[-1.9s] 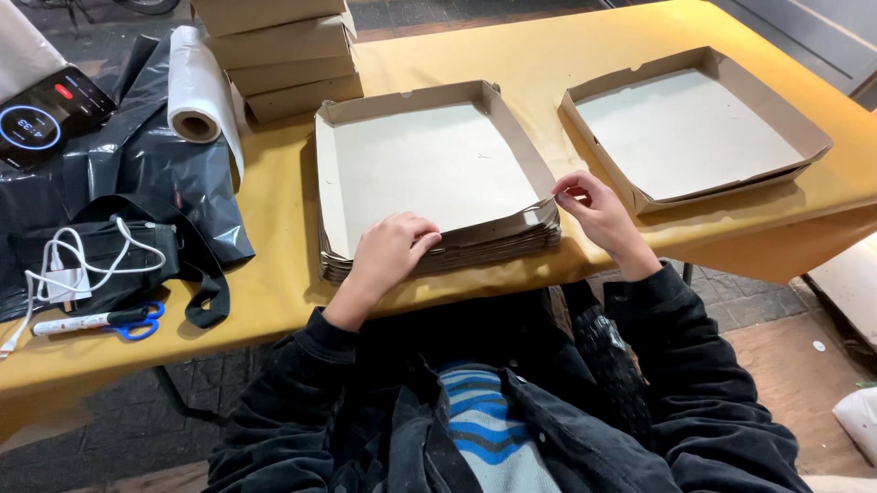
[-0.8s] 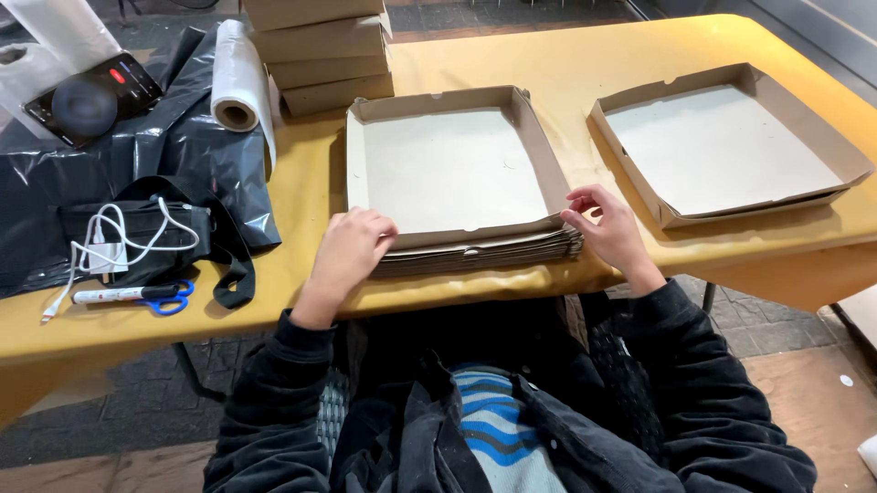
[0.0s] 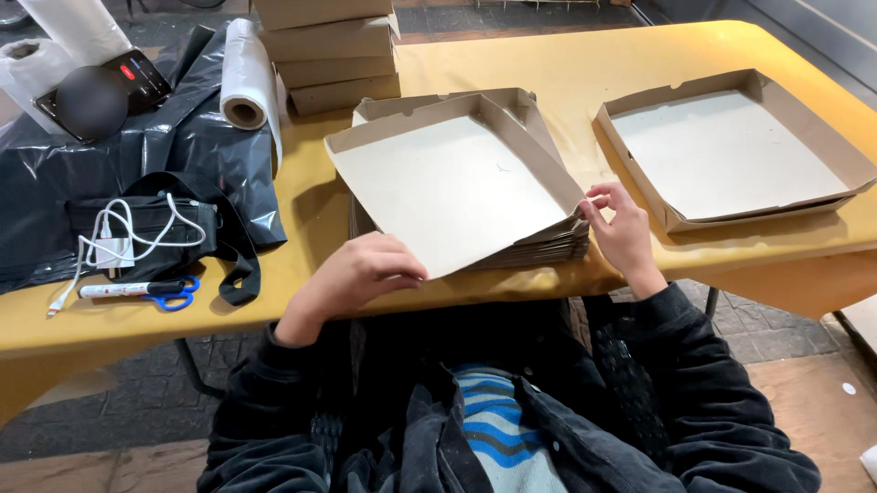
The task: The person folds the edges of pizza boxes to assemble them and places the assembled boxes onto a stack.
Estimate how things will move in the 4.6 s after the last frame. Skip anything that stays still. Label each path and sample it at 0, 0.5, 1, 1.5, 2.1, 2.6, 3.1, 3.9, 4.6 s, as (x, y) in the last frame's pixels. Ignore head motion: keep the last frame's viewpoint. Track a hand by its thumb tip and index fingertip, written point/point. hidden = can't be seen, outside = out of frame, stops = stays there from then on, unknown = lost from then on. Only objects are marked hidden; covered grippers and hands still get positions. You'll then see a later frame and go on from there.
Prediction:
brown cardboard pizza box tray with white inside: (449, 183) (447, 177) (455, 169) (453, 166) (456, 165) (457, 162) (474, 169) (472, 185) (468, 182)
left hand: (422, 280)/(419, 280) (443, 282)/(434, 271) (478, 271)/(468, 262) (471, 266)/(472, 253) (471, 258)/(479, 253) (464, 253)/(472, 241) (391, 233)/(396, 222) (396, 260)/(394, 264) (475, 281)/(478, 275)
right hand: (583, 202)/(590, 197) (554, 220)/(561, 190) (484, 275)/(478, 256) (483, 277)/(479, 268) (485, 275)/(484, 266) (484, 266)/(480, 249) (517, 265)/(514, 256) (596, 243)/(588, 236) (549, 234)/(551, 207)

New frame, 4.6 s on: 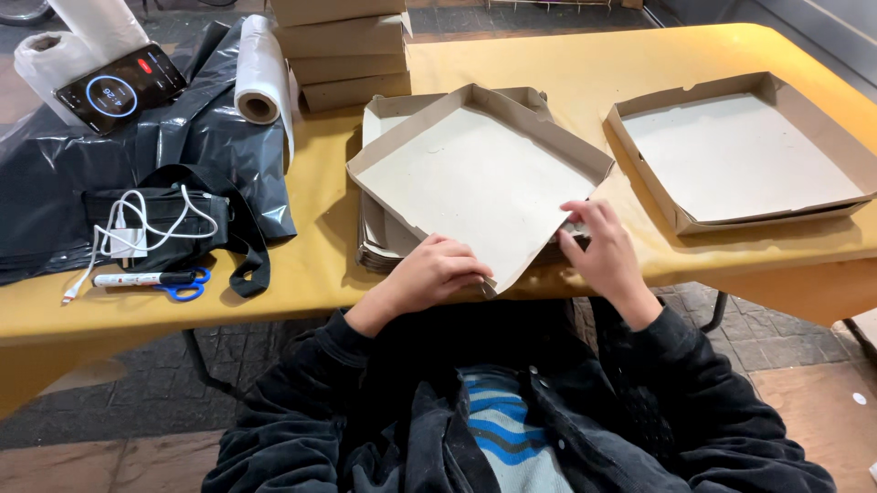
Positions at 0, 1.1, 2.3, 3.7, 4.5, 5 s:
brown cardboard pizza box tray with white inside: (480, 182) (476, 178) (485, 189) (497, 177) stops
left hand: (485, 280)/(488, 274) (470, 277)/(491, 246) (422, 294)/(440, 285) (463, 279)/(464, 266) (469, 266)/(469, 259) (457, 260)/(455, 252)
right hand: (560, 236)/(562, 208) (477, 297)/(481, 268) (596, 233)/(598, 207) (473, 283)/(471, 269) (476, 280)/(475, 263) (490, 287)/(485, 268)

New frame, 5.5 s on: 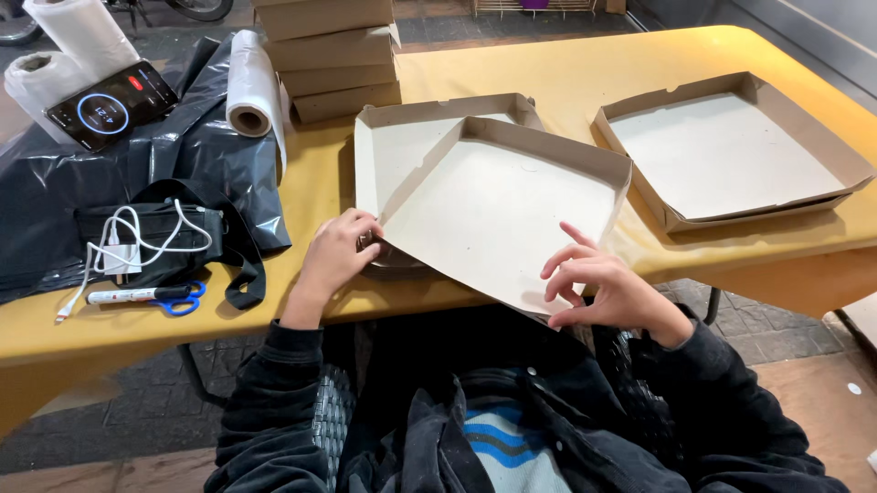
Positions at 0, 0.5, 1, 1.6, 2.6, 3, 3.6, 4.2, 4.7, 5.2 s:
brown cardboard pizza box tray with white inside: (507, 215) (485, 203) (528, 174) (687, 128) (721, 124) (719, 123) (720, 122) (727, 130) stops
left hand: (381, 249)/(378, 239) (386, 248)/(361, 235) (439, 246)/(413, 233) (626, 203)/(638, 186) (680, 194)/(691, 187) (680, 187)/(695, 177) (677, 186)/(697, 178) (677, 232)/(706, 194) (580, 263)/(581, 245) (459, 250)/(460, 235)
right hand: (544, 320)/(547, 301) (569, 299)/(570, 285) (637, 265)/(639, 249) (829, 195)/(828, 169) (859, 159)/outside (849, 158)/outside (849, 176)/(873, 131) (845, 172)/(864, 148) (634, 186)/(627, 172) (574, 226)/(563, 212)

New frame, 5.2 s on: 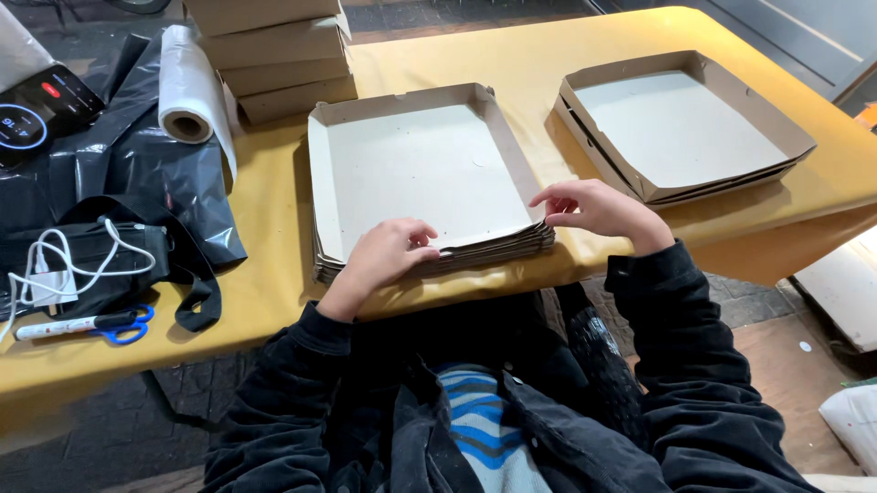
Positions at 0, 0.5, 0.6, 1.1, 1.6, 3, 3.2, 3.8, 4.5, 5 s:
left hand: (435, 254)/(435, 238) (430, 239)/(432, 241) (425, 237)/(435, 232) (426, 239)/(431, 238) (436, 242)/(436, 237) (456, 247)/(457, 249) (456, 247)/(458, 245) (433, 232)/(450, 231) (440, 234)/(454, 235) (440, 234)/(455, 235)
right hand: (547, 222)/(535, 208) (544, 210)/(535, 197) (543, 208)/(536, 200) (543, 217)/(542, 210) (547, 222)/(541, 209) (556, 213)/(538, 182) (559, 208)/(546, 184) (551, 188)/(547, 188) (539, 194)/(541, 186) (526, 201)/(526, 178)

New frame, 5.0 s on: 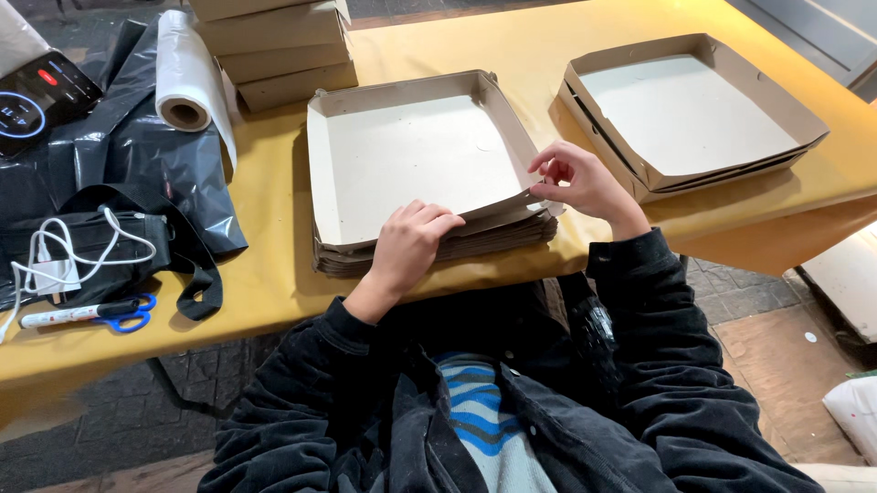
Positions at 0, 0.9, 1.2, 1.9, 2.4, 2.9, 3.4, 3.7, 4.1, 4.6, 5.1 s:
brown cardboard pizza box tray with white inside: (417, 159) (432, 161) (439, 166) (432, 171) (406, 140) (402, 137) (403, 138) (386, 145) (390, 150) (392, 152) (427, 154)
left hand: (444, 223)/(459, 224) (380, 262)/(376, 246) (388, 270)/(387, 269) (487, 280)/(494, 273) (471, 235)/(477, 221) (457, 233)/(458, 225) (406, 221)/(408, 215) (418, 219)/(421, 216) (429, 220)/(433, 218) (430, 229)/(429, 224) (362, 243)/(375, 229)
right hand: (531, 191)/(531, 167) (559, 188)/(559, 175) (565, 185)/(566, 171) (548, 164)/(560, 141) (500, 216)/(485, 199) (473, 238)/(468, 232) (466, 227)/(467, 223) (482, 229)/(478, 220) (490, 227)/(481, 224) (481, 243)/(478, 216) (543, 197)/(536, 191)

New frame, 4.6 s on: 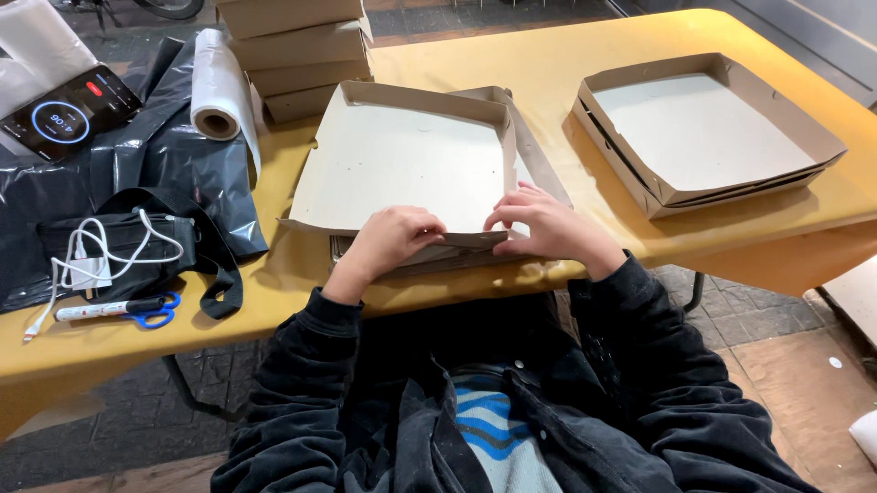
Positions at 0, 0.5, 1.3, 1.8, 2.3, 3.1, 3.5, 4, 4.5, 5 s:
brown cardboard pizza box tray with white inside: (407, 163) (441, 166) (446, 178) (440, 173) (425, 166) (426, 165) (425, 165) (441, 166) (464, 172) (454, 164)
left hand: (441, 238)/(441, 234) (375, 251)/(388, 237) (438, 283)/(439, 281) (480, 277)/(477, 270) (480, 257)/(482, 251) (467, 262)/(473, 249) (459, 263)/(469, 244) (380, 245)/(387, 229) (375, 257)/(377, 255) (422, 263)/(420, 261)
right hand: (491, 254)/(489, 227) (553, 210)/(546, 203) (575, 183)/(576, 152) (552, 183)/(555, 142) (503, 256)/(487, 222) (490, 270)/(477, 263) (477, 274)/(480, 250) (511, 252)/(507, 241) (577, 229)/(569, 226) (581, 187)/(578, 170)

